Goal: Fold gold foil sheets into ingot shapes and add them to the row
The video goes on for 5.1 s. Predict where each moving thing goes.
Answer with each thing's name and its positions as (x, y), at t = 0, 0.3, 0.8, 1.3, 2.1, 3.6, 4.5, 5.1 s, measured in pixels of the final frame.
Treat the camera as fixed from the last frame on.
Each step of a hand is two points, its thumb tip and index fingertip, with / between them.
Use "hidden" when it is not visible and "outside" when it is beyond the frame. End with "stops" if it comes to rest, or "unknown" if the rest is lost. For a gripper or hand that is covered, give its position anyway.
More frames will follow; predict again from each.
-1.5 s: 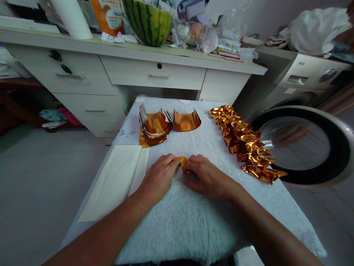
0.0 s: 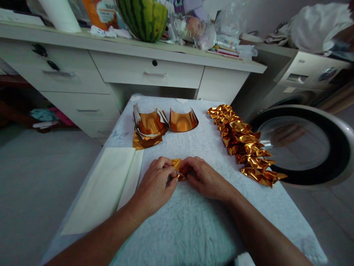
left hand: (174, 177)/(176, 180) (174, 177)/(175, 180) (173, 176)/(175, 180) (173, 176)/(176, 177) (173, 178)/(178, 177) (170, 177)/(177, 177) (163, 180)/(178, 166) (172, 173)/(173, 176)
right hand: (192, 177)/(182, 173) (182, 177)/(181, 172) (182, 176)/(180, 171) (183, 176)/(179, 171) (182, 176)/(179, 171) (192, 181)/(184, 174) (184, 176)/(181, 177) (185, 176)/(182, 178)

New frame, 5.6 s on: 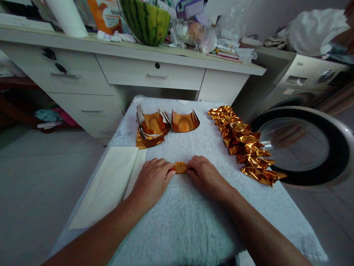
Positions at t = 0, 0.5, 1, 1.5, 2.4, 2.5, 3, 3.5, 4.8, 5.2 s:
left hand: (174, 171)/(172, 174) (172, 171)/(171, 171) (172, 170)/(170, 172) (171, 168)/(170, 172) (166, 169)/(174, 170) (169, 171)/(175, 170) (172, 171)/(176, 172) (171, 170)/(173, 171) (170, 171)/(174, 172) (172, 174)/(176, 169)
right hand: (188, 171)/(185, 173) (187, 169)/(186, 171) (187, 167)/(187, 169) (187, 166)/(187, 167) (185, 168)/(182, 171) (182, 168)/(183, 171) (176, 170)/(182, 169) (180, 169)/(183, 169) (196, 171)/(188, 164) (186, 169)/(183, 168)

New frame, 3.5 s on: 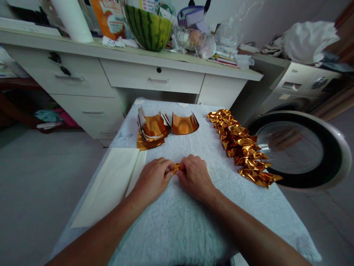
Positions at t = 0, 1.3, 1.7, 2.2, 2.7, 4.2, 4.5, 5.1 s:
left hand: (170, 171)/(173, 172) (170, 172)/(174, 173) (171, 175)/(175, 170) (172, 170)/(176, 168) (176, 169)/(177, 169) (171, 166)/(176, 165) (171, 163)/(176, 163) (170, 163)/(175, 164)
right hand: (179, 170)/(182, 171) (195, 173)/(187, 165) (186, 171)/(182, 169) (185, 170)/(182, 171) (184, 172)/(182, 174) (187, 167)/(182, 168) (186, 168)/(182, 168) (183, 169)/(180, 170)

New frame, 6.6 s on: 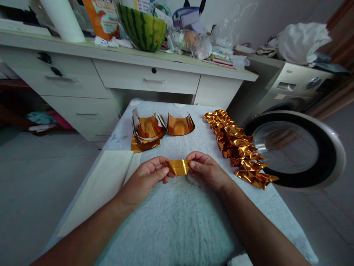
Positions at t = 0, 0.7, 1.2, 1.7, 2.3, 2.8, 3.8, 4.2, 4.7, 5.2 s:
gold foil ingot: (179, 167) (182, 175) (183, 176) (183, 177) (184, 178) (182, 179) (179, 169) (179, 170) (176, 170) (176, 170)
left hand: (171, 168)/(173, 166) (174, 179)/(172, 176) (177, 183)/(178, 179) (179, 183)/(178, 180) (178, 182)/(172, 180) (177, 182)/(171, 180) (167, 176)/(173, 180) (172, 174)/(172, 167) (168, 173)/(173, 167) (168, 173)/(173, 167)
right hand: (189, 164)/(188, 163) (194, 173)/(190, 172) (194, 171)/(191, 170) (193, 172)/(190, 170) (193, 174)/(193, 174) (190, 177)/(193, 175) (186, 164)/(188, 164) (185, 165)/(188, 165) (183, 169)/(184, 168) (183, 169)/(184, 168)

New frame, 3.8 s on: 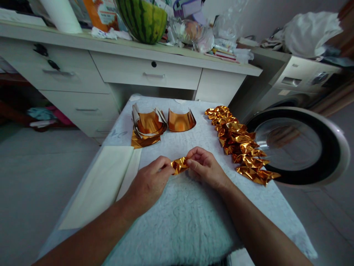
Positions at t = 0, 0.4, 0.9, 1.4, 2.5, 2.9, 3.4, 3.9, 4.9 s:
gold foil ingot: (179, 165) (179, 165) (176, 166) (176, 166) (209, 141) (238, 119) hidden hidden hidden
left hand: (167, 172)/(173, 176) (172, 170)/(172, 162) (168, 169)/(173, 163) (168, 169)/(174, 163) (173, 172)/(175, 155) (172, 175)/(177, 159) (172, 175)/(178, 160) (170, 174)/(178, 165) (170, 175)/(178, 172)
right hand: (186, 160)/(189, 160) (186, 161)/(189, 161) (184, 165)/(185, 164) (184, 165)/(185, 164) (220, 140)/(221, 139) (249, 118)/(248, 116) (251, 117)/(249, 114) (203, 129)/(200, 131) (195, 123)/(195, 124)

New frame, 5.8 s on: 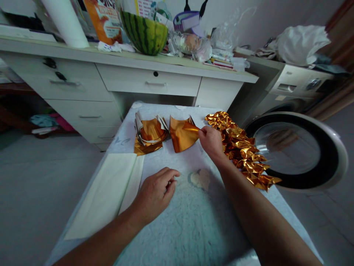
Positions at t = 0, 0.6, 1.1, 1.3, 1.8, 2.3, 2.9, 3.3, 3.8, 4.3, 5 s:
gold foil sheet with white back: (184, 135) (187, 160) (185, 167) (185, 167) (183, 173) (183, 178) (179, 178) (182, 168) (183, 165) (186, 177) (180, 178)
left hand: (173, 182)/(181, 179) (162, 181)/(174, 160) (172, 182)/(177, 185) (173, 183)/(178, 185) (174, 183)/(177, 184) (182, 194)/(181, 193) (169, 172)/(166, 158) (168, 170)/(168, 161) (165, 174)/(172, 156) (173, 191)/(183, 184) (169, 178)/(173, 173)
right hand: (202, 131)/(199, 135) (201, 144)/(202, 147) (200, 149)/(199, 145) (202, 167)/(199, 167) (198, 192)/(195, 187) (199, 167)/(197, 164) (192, 158)/(190, 160) (196, 153)/(195, 152) (202, 164)/(197, 156) (203, 175)/(196, 175) (188, 172)/(190, 156)

